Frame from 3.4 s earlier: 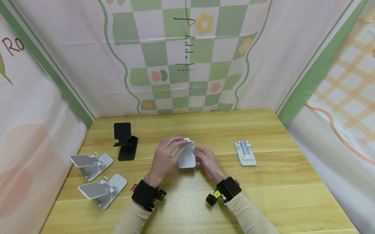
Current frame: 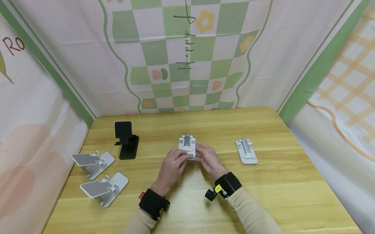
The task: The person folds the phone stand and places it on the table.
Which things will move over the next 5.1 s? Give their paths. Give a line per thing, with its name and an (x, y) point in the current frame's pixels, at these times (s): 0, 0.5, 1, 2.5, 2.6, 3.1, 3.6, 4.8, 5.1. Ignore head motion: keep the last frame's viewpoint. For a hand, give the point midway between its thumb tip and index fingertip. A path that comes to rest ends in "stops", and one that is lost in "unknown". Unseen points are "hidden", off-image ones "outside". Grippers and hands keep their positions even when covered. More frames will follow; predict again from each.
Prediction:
white folding phone stand: (187, 148) (189, 146) (188, 147) (187, 151) (187, 151) (187, 153) (188, 153) (196, 153) (202, 151)
left hand: (195, 159) (189, 148) (182, 143) (186, 149) (187, 148) (187, 150) (188, 150) (196, 151) (191, 154)
right hand: (199, 146) (202, 144) (201, 145) (198, 148) (198, 148) (199, 149) (200, 148) (207, 151) (214, 148)

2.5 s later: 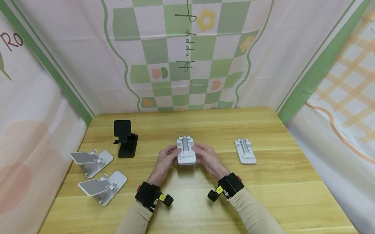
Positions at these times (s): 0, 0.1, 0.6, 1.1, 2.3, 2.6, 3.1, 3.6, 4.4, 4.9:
white folding phone stand: (186, 150) (186, 150) (187, 152) (187, 152) (196, 152) (202, 150) (220, 149) (224, 151) stops
left hand: (186, 148) (186, 148) (186, 149) (187, 150) (195, 150) (190, 153) (165, 155) (119, 167) (93, 168) (92, 174)
right hand: (197, 147) (197, 147) (198, 149) (199, 147) (206, 150) (214, 148) (232, 146) (234, 148) stops

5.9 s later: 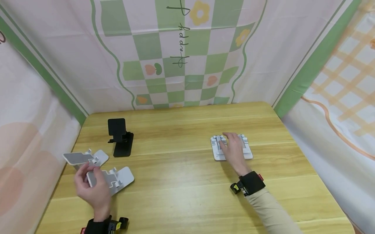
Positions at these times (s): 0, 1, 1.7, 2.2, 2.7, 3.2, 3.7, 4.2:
white folding phone stand: (110, 179) (159, 157) (172, 160) (174, 162) (176, 151) (177, 147) stops
left hand: (96, 166) (158, 135) (182, 141) (188, 145) (182, 136) (183, 138) stops
right hand: (228, 138) (193, 147) (181, 159) (184, 161) (186, 150) stops

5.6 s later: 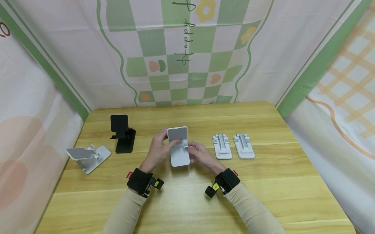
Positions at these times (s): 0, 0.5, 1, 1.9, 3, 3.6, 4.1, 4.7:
white folding phone stand: (179, 147) (179, 148) (179, 149) (181, 148) (187, 146) stops
left hand: (184, 137) (184, 136) (184, 136) (187, 132) (194, 143) (193, 149) (194, 153) (197, 155)
right hand: (191, 148) (190, 149) (190, 149) (192, 149) (196, 145) (198, 142) stops

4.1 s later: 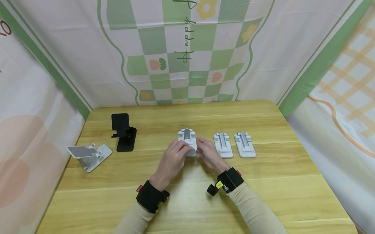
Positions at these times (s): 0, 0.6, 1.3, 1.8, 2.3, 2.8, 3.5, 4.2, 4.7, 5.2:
left hand: (195, 151) (197, 154) (182, 137) (182, 137) (184, 139) (184, 139) (185, 139) (185, 141) stops
right hand: (199, 141) (199, 141) (200, 140) (200, 140) (200, 141) (201, 139) (199, 141) (199, 144) (202, 141) (215, 133)

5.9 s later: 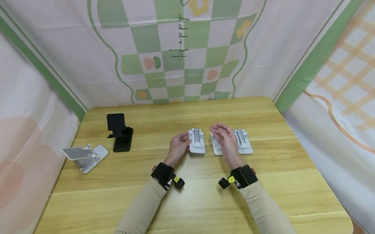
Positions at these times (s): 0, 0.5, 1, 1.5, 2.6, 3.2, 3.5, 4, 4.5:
white folding phone stand: (86, 157) (86, 157) (86, 157) (86, 157) (86, 157) (86, 157) (86, 156) (86, 156) (76, 146)
left hand: (196, 137) (198, 138) (199, 140) (197, 139) (107, 120) (66, 146) (71, 152) (76, 149) (67, 143)
right hand: (225, 126) (225, 128) (225, 129) (224, 129) (216, 131) stops

